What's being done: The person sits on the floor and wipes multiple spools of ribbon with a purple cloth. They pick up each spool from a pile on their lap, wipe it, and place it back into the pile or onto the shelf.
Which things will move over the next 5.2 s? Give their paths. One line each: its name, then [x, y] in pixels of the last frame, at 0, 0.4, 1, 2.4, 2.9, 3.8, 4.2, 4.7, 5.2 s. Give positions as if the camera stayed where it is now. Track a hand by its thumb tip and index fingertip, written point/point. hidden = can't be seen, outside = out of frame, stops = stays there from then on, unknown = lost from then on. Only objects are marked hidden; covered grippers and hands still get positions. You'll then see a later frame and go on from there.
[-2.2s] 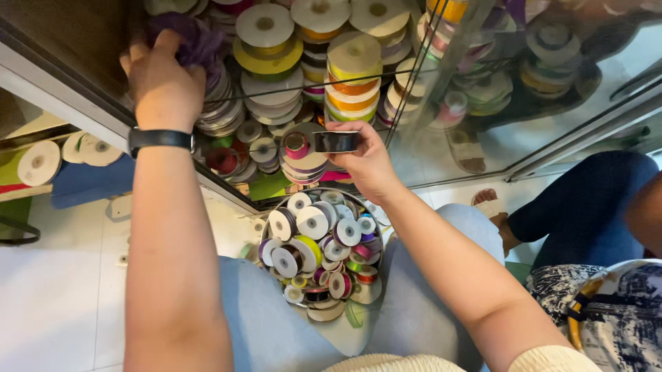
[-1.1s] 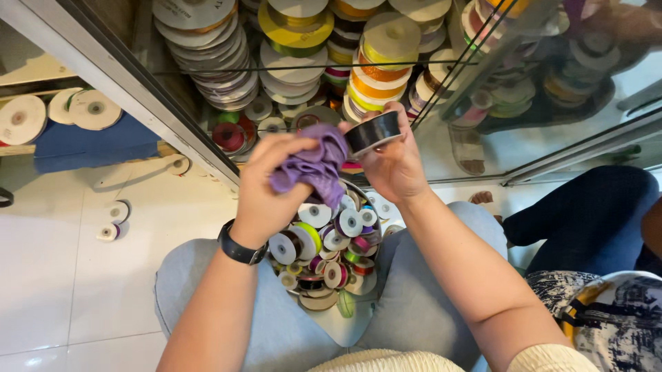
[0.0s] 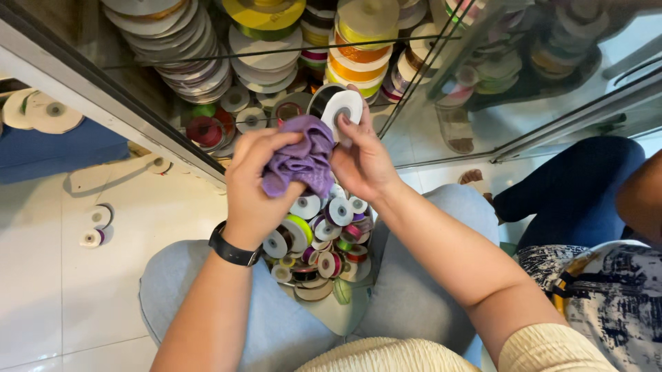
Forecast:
purple cloth: [300, 157] [311, 163] [271, 169] [236, 140] [224, 132] [317, 162] [255, 151] [334, 181] [291, 148]
black ribbon spool: [337, 114] [333, 112] [316, 163] [330, 239] stops
pale yellow ribbon spool: [368, 17] hidden hidden [370, 23] [344, 66] [344, 155] [338, 130] [323, 133] [320, 153]
left hand: [305, 180]/[297, 143] [316, 186]/[312, 151] [268, 186]/[272, 158] [231, 161]/[227, 132] [220, 151]/[212, 123] [322, 171]/[327, 149] [256, 151]/[256, 120] [333, 180]/[346, 164] [284, 140]/[285, 123]
right hand: [343, 122]/[350, 97] [337, 125]/[350, 100] [315, 177]/[317, 148] [335, 31]/[410, 4] [322, 88]/[376, 48] [307, 185]/[327, 128] [364, 118]/[320, 134] [349, 133]/[308, 148] [345, 145]/[317, 144]

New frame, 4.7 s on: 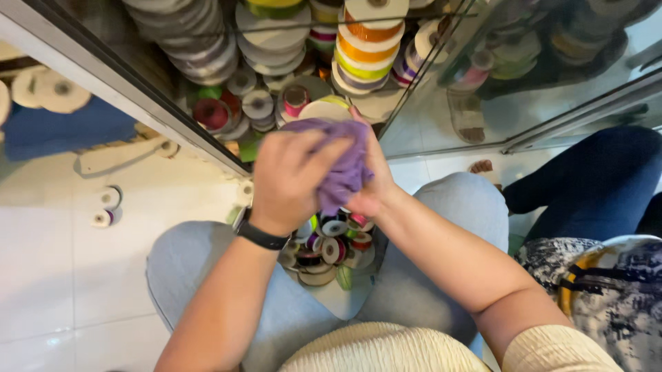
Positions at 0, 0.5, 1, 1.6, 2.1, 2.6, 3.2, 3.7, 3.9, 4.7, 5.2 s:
purple cloth: [336, 163] [293, 129] [193, 108] [226, 109] [252, 121] [325, 157] [327, 138] [351, 171] [313, 146] [217, 118] [217, 121]
pale yellow ribbon spool: [326, 112] [325, 131] [310, 193] [316, 196] stops
glittery orange ribbon spool: [375, 12] hidden hidden outside [323, 81] [302, 110] [347, 107] [330, 116] [337, 127] [332, 168] [299, 158]
left hand: [335, 162]/[349, 146] [286, 120]/[287, 102] [187, 117]/[172, 83] [225, 126]/[208, 85] [260, 127]/[241, 98] [325, 156]/[324, 132] [325, 142]/[322, 113] [357, 182]/[356, 149] [330, 140]/[348, 138] [206, 118]/[189, 92] [200, 122]/[191, 94]
right hand: [353, 115]/[311, 130] [349, 127]/[321, 127] [315, 205]/[311, 205] [337, 45]/[406, 11] [311, 125]/[357, 62] [309, 166]/[322, 117] [363, 116]/[323, 94] [361, 104]/[326, 108] [356, 119]/[319, 111] [329, 177]/[343, 163] [284, 178]/[279, 139]

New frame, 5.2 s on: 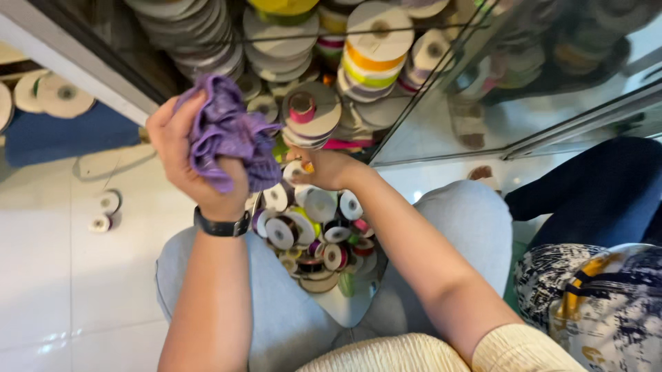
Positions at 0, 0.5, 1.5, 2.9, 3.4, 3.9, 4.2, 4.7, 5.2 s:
purple cloth: [230, 132] [250, 132] [311, 141] [286, 150] [327, 148] [343, 165] [239, 129] [225, 128] [221, 126]
golden yellow ribbon spool: [379, 35] [384, 32] [333, 135] [375, 122] [371, 134] [340, 130] [334, 150] [273, 193] [268, 197]
left hand: [213, 133]/[205, 106] [237, 134]/[230, 108] [311, 140]/[308, 111] [291, 139]/[259, 125] [319, 140]/[319, 117] [344, 170]/[344, 140] [229, 120]/[230, 97] [219, 114]/[209, 99] [213, 119]/[199, 97]
right hand: [290, 185]/[285, 146] [347, 70]/[414, 21] [314, 168]/[334, 92] [399, 109]/[346, 112] [383, 121]/[339, 116] [360, 131]/[331, 134] [344, 149]/[333, 125] [290, 220]/[275, 203] [275, 191]/[281, 191]

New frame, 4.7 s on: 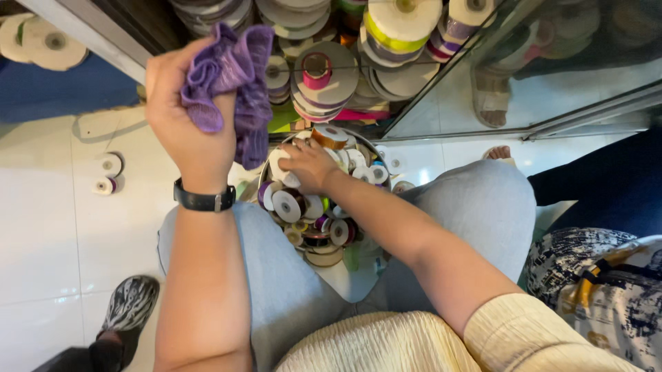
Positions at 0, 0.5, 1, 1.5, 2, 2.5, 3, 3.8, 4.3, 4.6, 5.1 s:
purple cloth: [233, 88] [228, 85] [217, 79] [242, 89] [364, 137] [325, 114] [283, 101] [328, 110] [328, 112] [316, 105] [333, 128]
neon yellow ribbon spool: [403, 17] [403, 17] [403, 17] [408, 2] [334, 79] [352, 113] [350, 85] [359, 80] [354, 79] [352, 83] [341, 85]
left hand: [226, 70]/[214, 51] [219, 76]/[203, 48] [212, 69]/[190, 40] [235, 78]/[220, 51] [370, 134]/[369, 113] [321, 113]/[327, 83] [277, 97]/[269, 73] [329, 104]/[332, 86] [325, 104]/[331, 87] [316, 98]/[318, 80] [335, 116]/[342, 99]
right hand: [298, 192]/[283, 175] [284, 162]/[290, 162] [382, 48]/[430, 32] [371, 25]/outside [330, 120]/[361, 51] [323, 145]/[344, 66] [380, 69]/[337, 91] [395, 47]/[333, 86] [389, 50]/[335, 82] [381, 67]/[332, 91] [372, 64]/[323, 80]

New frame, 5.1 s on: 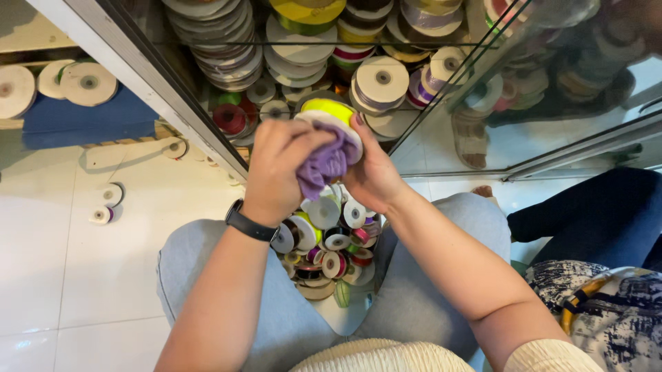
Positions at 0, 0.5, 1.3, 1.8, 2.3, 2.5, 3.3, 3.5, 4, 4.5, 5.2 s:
purple cloth: [324, 163] [242, 126] [250, 129] [276, 135] [320, 146] [349, 167] [283, 147] [300, 178] [231, 130] [241, 136] [244, 136]
neon yellow ribbon spool: [329, 128] [301, 174] [307, 185] stops
lavender ribbon spool: [382, 81] [382, 81] [378, 79] [332, 108] [335, 144] [332, 131] [331, 141] [340, 132] [341, 126] [291, 214] [300, 211]
left hand: [325, 154]/[332, 141] [245, 122]/[237, 101] [252, 122]/[243, 99] [279, 132]/[270, 107] [320, 142]/[318, 123] [351, 165]/[356, 147] [286, 111]/[286, 100] [268, 102]/[271, 91] [202, 90]/[212, 81] [216, 109]/[221, 103] [231, 109]/[234, 105]
right hand: [357, 114]/[316, 126] [295, 197]/[301, 171] [349, 108]/[400, 83] [309, 146]/[361, 82] [315, 178]/[331, 118] [324, 174]/[335, 115] [307, 196]/[319, 125] [316, 185]/[331, 113] [325, 168]/[337, 113] [303, 225]/[283, 220] [389, 101]/[371, 130]

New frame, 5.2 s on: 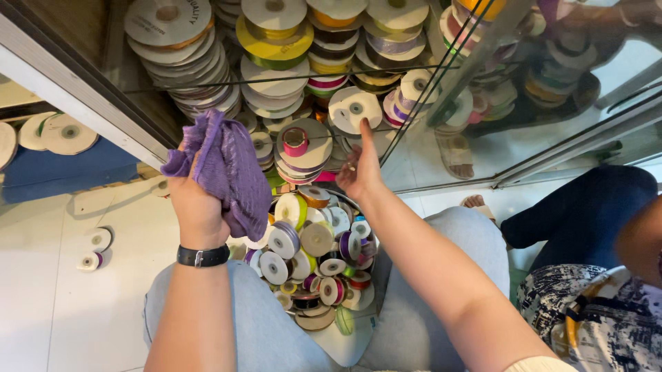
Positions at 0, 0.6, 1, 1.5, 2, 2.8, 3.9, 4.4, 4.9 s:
purple cloth: [222, 170] [226, 173] [229, 170] [250, 173] [335, 193] [310, 177] [332, 204] [300, 190] [232, 164]
white spool with dark ribbon: [355, 110] [354, 111] [352, 108] [351, 138] [321, 157] [334, 160] [335, 167] [351, 143] [254, 233]
left hand: [208, 146]/[210, 142] [214, 147]/[215, 144] [218, 149]/[219, 149] [248, 158]/[245, 149] [345, 193]/[347, 178] [311, 170]/[307, 151] [337, 196]/[342, 184] [293, 180]/[303, 171] [228, 153]/[213, 141]
right hand: [365, 125]/[353, 153] [359, 140]/[355, 147] [351, 142]/[351, 150] [355, 140]/[361, 148] [339, 144]/[329, 141] [350, 148]/[327, 150] [356, 139]/[322, 143] [386, 120]/[349, 127] [314, 207]/[335, 195]

